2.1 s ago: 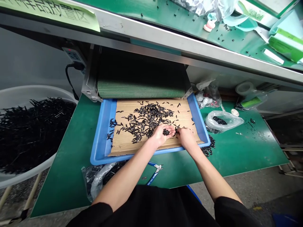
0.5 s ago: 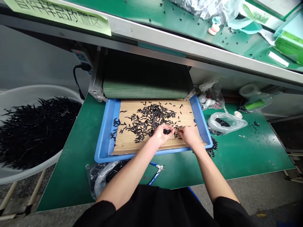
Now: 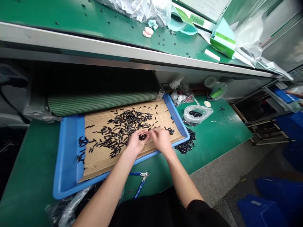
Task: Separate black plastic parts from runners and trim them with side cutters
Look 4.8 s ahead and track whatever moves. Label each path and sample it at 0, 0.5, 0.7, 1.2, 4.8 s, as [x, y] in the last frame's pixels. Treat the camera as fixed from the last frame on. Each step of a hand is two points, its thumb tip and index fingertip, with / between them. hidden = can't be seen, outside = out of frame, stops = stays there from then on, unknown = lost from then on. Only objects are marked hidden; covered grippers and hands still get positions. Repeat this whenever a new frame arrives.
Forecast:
right hand: [153, 131]/[151, 132] [156, 129]/[155, 131] [161, 127]/[159, 128] [161, 129]/[160, 129] [162, 134]/[159, 135]

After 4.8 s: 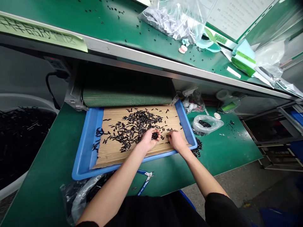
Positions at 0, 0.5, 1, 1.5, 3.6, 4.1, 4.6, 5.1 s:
handful of black plastic parts: [155, 136] [156, 136] [156, 135] [156, 136] [157, 138] [157, 139] [146, 141] [133, 144]
pile of small black plastic parts: [136, 125] [136, 125] [136, 125] [136, 125] [136, 125] [136, 125] [136, 125] [129, 129]
left hand: [155, 126]/[158, 127] [157, 126]/[160, 128] [155, 126]/[158, 127] [156, 126]/[159, 127] [159, 128]/[162, 130] [160, 129]/[163, 131] [115, 148]/[114, 161] [114, 142]/[116, 155]
right hand: [171, 137]/[168, 137] [167, 134]/[166, 133] [165, 132]/[162, 130] [169, 133]/[167, 134] [174, 140]/[176, 142] [164, 137]/[163, 138] [167, 135]/[170, 123] [137, 123]/[137, 123]

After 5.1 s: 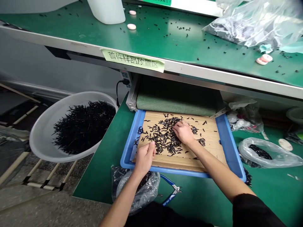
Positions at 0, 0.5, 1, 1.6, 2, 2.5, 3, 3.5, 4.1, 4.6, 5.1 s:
handful of black plastic parts: [167, 148] [154, 146] [151, 146] [148, 145] [145, 146] [146, 143] [142, 147] [137, 152] stops
left hand: [154, 143]/[153, 155] [155, 138]/[156, 142] [150, 135]/[153, 139] [145, 135]/[149, 137] [142, 135]/[145, 136] [147, 136]/[146, 140] [141, 144]/[140, 152] [138, 142]/[137, 152] stops
right hand: [173, 128]/[172, 128] [172, 128]/[172, 129] [165, 125]/[164, 126] [151, 134]/[150, 135] [145, 139]/[145, 138] [176, 139]/[180, 125] [202, 126]/[206, 118] [185, 133]/[186, 121] [177, 139]/[175, 125] [206, 127]/[209, 119] [203, 129]/[205, 119]

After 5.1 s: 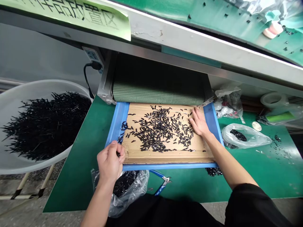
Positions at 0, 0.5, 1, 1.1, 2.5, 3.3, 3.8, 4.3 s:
handful of black plastic parts: [118, 154] [118, 154] [118, 154] [118, 153] [171, 152] hidden hidden hidden
left hand: [119, 142]/[118, 154] [118, 143]/[118, 154] [118, 142]/[118, 153] [119, 141]/[119, 152] [174, 141]/[173, 148] [152, 139]/[149, 151] [162, 141]/[156, 151] [167, 146]/[161, 154]
right hand: [191, 119]/[193, 109] [198, 117]/[198, 109] [201, 117]/[199, 110] [203, 117]/[200, 110] [180, 156]/[176, 153] [206, 141]/[202, 136] [209, 145]/[209, 143] [213, 151]/[211, 144]

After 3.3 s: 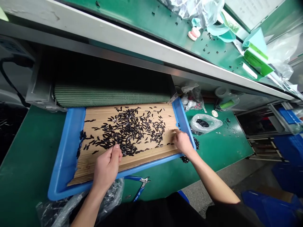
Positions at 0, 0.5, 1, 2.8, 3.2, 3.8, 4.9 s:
blue plastic tray: [129, 140] [129, 140] [137, 137] [129, 141] [124, 142] [121, 142] [121, 142]
left hand: [119, 146]/[119, 160] [132, 146]/[127, 158] [140, 149]/[135, 159] [157, 141]/[153, 152] [163, 142]/[158, 151] [159, 143]/[154, 153] [162, 140]/[161, 147]
right hand: [177, 136]/[174, 132] [181, 138]/[182, 136] [184, 143]/[182, 137] [190, 149]/[184, 149] [184, 149]/[180, 150] [174, 163]/[176, 150] [175, 148]/[172, 148]

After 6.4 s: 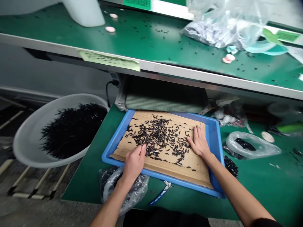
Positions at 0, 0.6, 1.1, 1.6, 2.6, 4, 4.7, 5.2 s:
blue plastic tray: [166, 147] [166, 147] [166, 147] [166, 147] [166, 147] [166, 147] [166, 147] [161, 140]
brown cardboard sheet: [165, 144] [170, 145] [170, 145] [170, 145] [170, 145] [170, 145] [170, 145] [163, 138]
pile of small black plastic parts: [159, 136] [160, 145] [157, 149] [155, 153] [150, 156] [142, 159] [153, 151] [157, 153]
left hand: [148, 148]/[144, 157] [136, 152]/[136, 163] [136, 153]/[138, 161] [136, 152]/[137, 160] [127, 157]/[130, 165] [125, 157]/[128, 166] [114, 160]/[119, 172] [204, 193]/[197, 201]
right hand: [188, 137]/[195, 127] [136, 131]/[131, 120] [133, 151]/[122, 150] [133, 144]/[127, 138] [141, 147]/[137, 146] [127, 133]/[129, 134] [164, 148]/[159, 132] [201, 143]/[198, 123]

